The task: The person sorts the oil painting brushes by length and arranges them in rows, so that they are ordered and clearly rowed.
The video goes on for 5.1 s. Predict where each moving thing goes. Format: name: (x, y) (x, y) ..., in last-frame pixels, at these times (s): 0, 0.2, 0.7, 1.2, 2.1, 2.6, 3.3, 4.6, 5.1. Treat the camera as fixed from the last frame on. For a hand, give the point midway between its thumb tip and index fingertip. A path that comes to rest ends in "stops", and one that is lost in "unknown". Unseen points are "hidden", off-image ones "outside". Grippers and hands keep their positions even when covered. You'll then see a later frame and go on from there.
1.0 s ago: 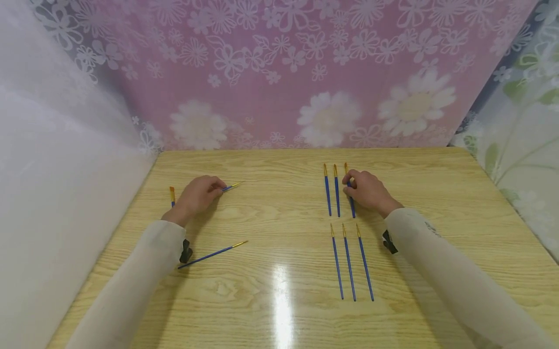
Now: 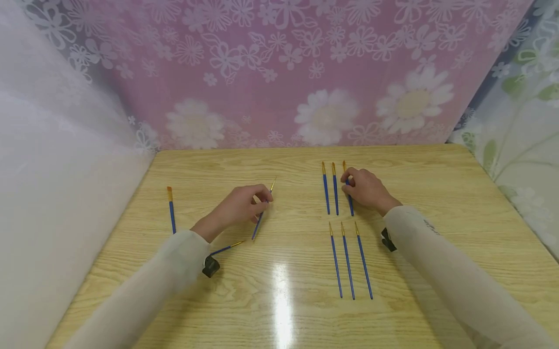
thin blue paintbrush: (263, 211) (279, 222) (314, 256) (327, 262) stops
left hand: (276, 204) (289, 215) (322, 247) (336, 255) (336, 255) (300, 232) (221, 203) (187, 205) (187, 205)

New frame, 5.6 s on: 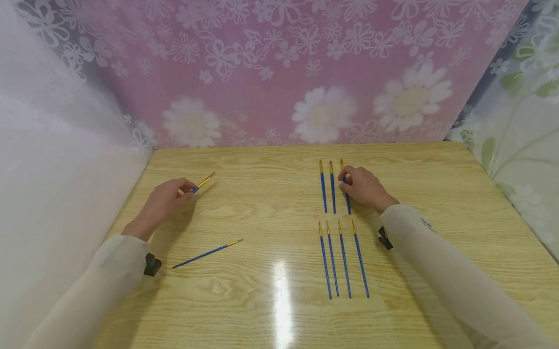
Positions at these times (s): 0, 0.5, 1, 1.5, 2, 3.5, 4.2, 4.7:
wide flat blue paintbrush: (190, 194) (223, 189) (257, 187) (295, 190) (311, 188) stops
left hand: (202, 192) (236, 182) (270, 181) (305, 186) (321, 184) (295, 186) (254, 196) (233, 212)

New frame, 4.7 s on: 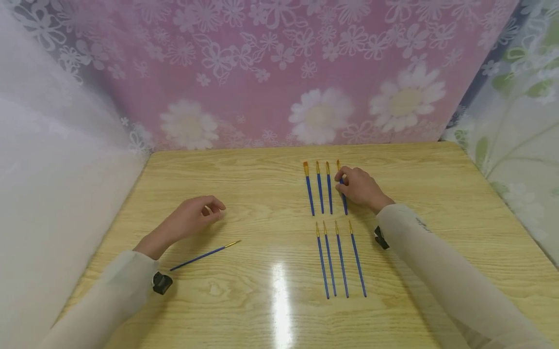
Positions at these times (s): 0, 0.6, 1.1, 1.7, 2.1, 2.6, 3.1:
thin blue paintbrush: (206, 255) (206, 255) (206, 254) (206, 253) (230, 239) (284, 251) (311, 261)
left hand: (231, 213) (219, 246) (217, 255) (220, 250) (242, 238) (296, 247) (323, 257)

